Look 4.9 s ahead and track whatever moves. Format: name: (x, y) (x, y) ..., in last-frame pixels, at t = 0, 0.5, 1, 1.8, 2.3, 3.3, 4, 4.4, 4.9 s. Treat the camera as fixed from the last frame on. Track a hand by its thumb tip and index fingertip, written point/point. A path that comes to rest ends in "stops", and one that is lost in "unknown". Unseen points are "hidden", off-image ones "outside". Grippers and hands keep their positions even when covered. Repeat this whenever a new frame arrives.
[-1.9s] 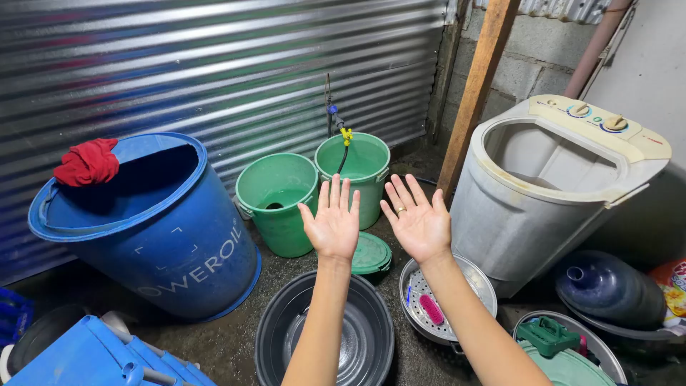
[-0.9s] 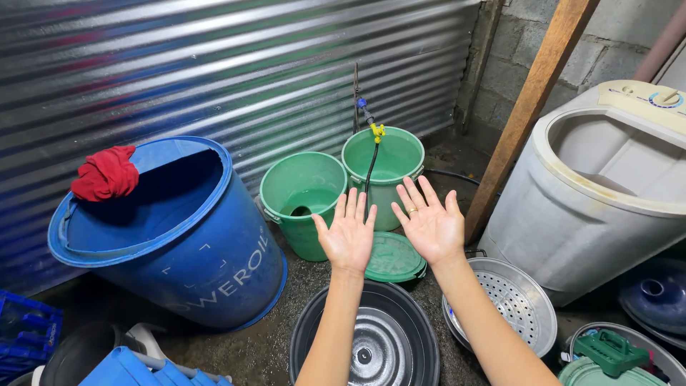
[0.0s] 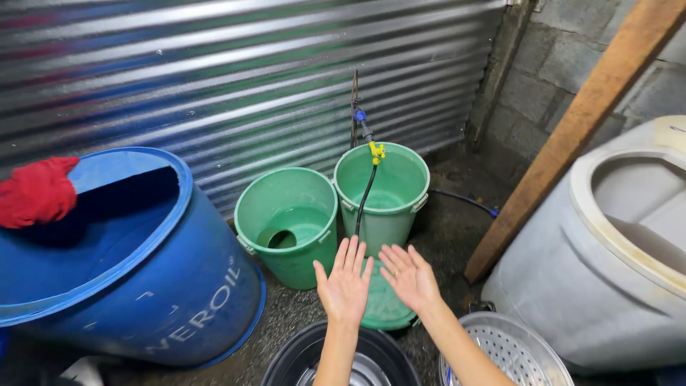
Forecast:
green bucket lid: (384, 302) (380, 273) (381, 261) (436, 213) (402, 177) (376, 166) stops
large black basin: (343, 362) (343, 362) (343, 362) (343, 362) (343, 362) (343, 362) (343, 370) (353, 352) (383, 344)
left hand: (314, 259)/(348, 237) (336, 260)/(357, 247) (342, 268)/(354, 259) (370, 241)/(378, 238) (387, 223)/(388, 222) (364, 278)/(368, 280) (370, 333)/(372, 335) (420, 367)/(420, 365) (451, 371)/(432, 359)
right hand: (413, 247)/(393, 245) (409, 285)/(412, 295) (395, 272)/(396, 273) (485, 235)/(491, 230) (428, 200)/(433, 201) (391, 293)/(395, 296) (421, 359)/(432, 362) (421, 335)/(423, 326) (476, 375)/(492, 359)

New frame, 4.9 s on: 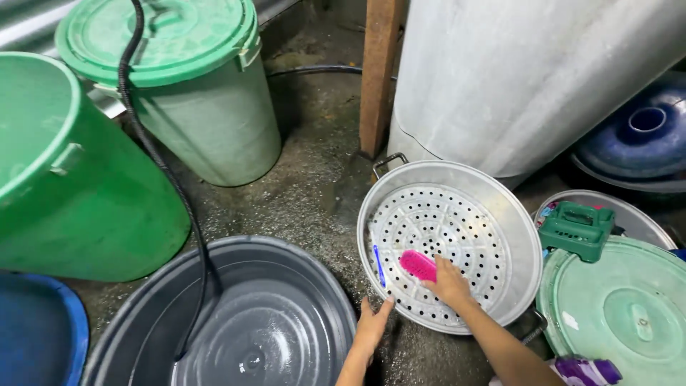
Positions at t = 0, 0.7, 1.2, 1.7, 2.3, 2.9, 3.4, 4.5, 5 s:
pink scrub brush: (421, 266) (513, 214) (685, 241) outside outside (684, 334) stops
metal steamer pot: (448, 247) (465, 257) (590, 300) outside outside stops
pink bottle with purple cap: (579, 372) (579, 372) (579, 372) (579, 372) (579, 372) (586, 369) (582, 242) (586, 203) (570, 204)
small black pail: hidden hidden hidden (458, 266) (458, 266) (458, 266) (458, 266) (503, 268) (528, 264)
left hand: (390, 297)/(362, 292) (385, 274)/(382, 265) (473, 302)/(469, 309) outside outside/(660, 351) outside/(601, 321) (594, 256)/(603, 198) (438, 250)/(428, 245) (466, 248)/(452, 246)
right hand: (423, 282)/(436, 252) (505, 220)/(529, 223) (673, 256)/outside outside outside (684, 300)/(677, 289) (609, 221)/(624, 218) (590, 182)/(614, 163) (448, 222)/(449, 208)

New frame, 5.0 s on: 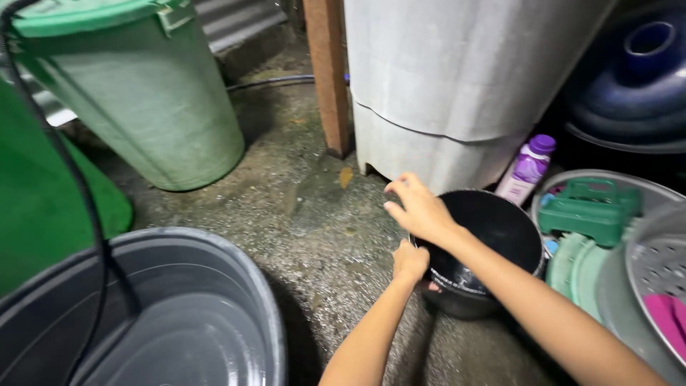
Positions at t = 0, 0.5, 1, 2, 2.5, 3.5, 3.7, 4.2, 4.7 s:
large black basin: (145, 327) (145, 327) (243, 351) outside stops
small black pail: (479, 249) (529, 271) (529, 271) hidden hidden hidden hidden hidden hidden
left hand: (423, 247)/(412, 247) (351, 282)/(354, 281) (300, 346)/(301, 331) outside unknown
right hand: (389, 208)/(390, 192) (330, 268)/(338, 285) (347, 209)/(351, 210) outside outside outside outside unknown

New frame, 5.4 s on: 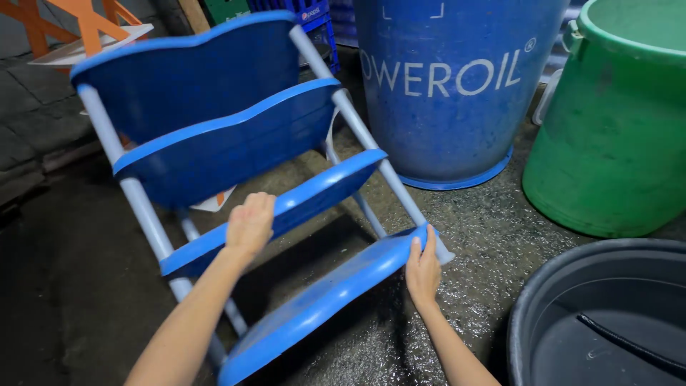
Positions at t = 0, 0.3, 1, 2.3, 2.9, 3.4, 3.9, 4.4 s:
blue plastic shelf rack: (257, 193) (281, 255) (276, 249) (276, 258) (313, 254) (313, 254) (313, 254) (281, 250)
gray plastic rack foot: (442, 253) (429, 249) (426, 243) (493, 290) (631, 315) (606, 372) (584, 350) (555, 320)
gray plastic rack foot: hidden (429, 306) (429, 306) (429, 306) (429, 306) (429, 306) (429, 306) (410, 299)
left hand: (267, 227)/(272, 206) (263, 254)/(265, 241) (405, 244)/(403, 238) (408, 246)/(409, 242) (551, 329)/(529, 290) (553, 358)/(523, 330) (418, 245)/(415, 224) (390, 246)/(389, 232)
right hand: (416, 242)/(432, 229) (424, 258)/(435, 243) (435, 256)/(440, 243) (480, 290)/(483, 294) (632, 300)/(649, 313) (596, 361)/(616, 367) (557, 273)/(554, 261) (409, 316)/(420, 304)

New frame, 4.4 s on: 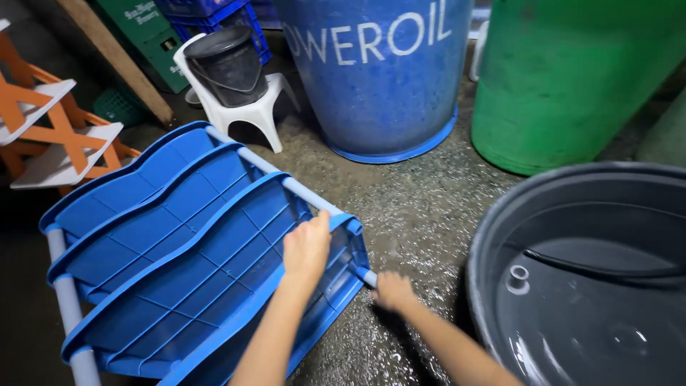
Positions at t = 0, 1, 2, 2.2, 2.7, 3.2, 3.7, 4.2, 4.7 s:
blue plastic shelf rack: (204, 263) (206, 261) (197, 248) (198, 260) (201, 274) (179, 272) (214, 263) (207, 268) (192, 269)
gray plastic rack foot: (371, 279) (371, 282) (389, 267) (438, 234) (482, 282) (542, 346) stops
left hand: (329, 232)/(325, 216) (360, 255)/(352, 254) (354, 230)/(346, 232) (364, 258)/(361, 256) (299, 197)/(289, 193) (303, 198)/(306, 202) (327, 196)/(331, 197) (320, 200)/(318, 203) (328, 196)/(325, 204)
right hand: (373, 296)/(383, 281) (371, 300)/(368, 293) (391, 285)/(397, 259) (436, 249)/(446, 229) (391, 235)/(385, 207) (326, 246)/(300, 226) (342, 247)/(318, 211) (325, 228)/(318, 227) (351, 274)/(346, 279)

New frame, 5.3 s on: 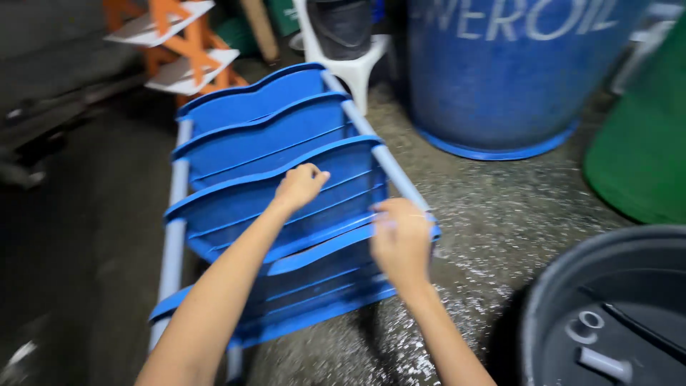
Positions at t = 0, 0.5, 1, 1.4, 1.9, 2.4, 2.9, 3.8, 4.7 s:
blue plastic shelf rack: (289, 209) (292, 195) (317, 187) (325, 191) (326, 185) (317, 165) (336, 178) (329, 165) (324, 175)
gray plastic rack foot: hidden outside outside (267, 329) (345, 292) (554, 305) (537, 366) stops
gray plastic rack foot: (234, 365) (234, 365) (234, 365) (234, 365) (234, 365) (234, 365) (234, 365) (368, 294) (360, 344)
left hand: (326, 175)/(318, 180) (307, 204)/(301, 203) (290, 243)/(246, 251) (298, 232)/(308, 243) (320, 224)/(326, 239) (353, 234)/(357, 241) (394, 297)/(376, 272) (379, 258)/(379, 246) (380, 263)/(384, 243)
right hand: (377, 225)/(375, 215) (355, 219)/(343, 215) (360, 271)/(334, 251) (317, 335)/(337, 298) (340, 316)/(343, 315) (534, 315)/(550, 313) (455, 309)/(450, 298) (396, 304)/(398, 294) (378, 333)/(380, 328)

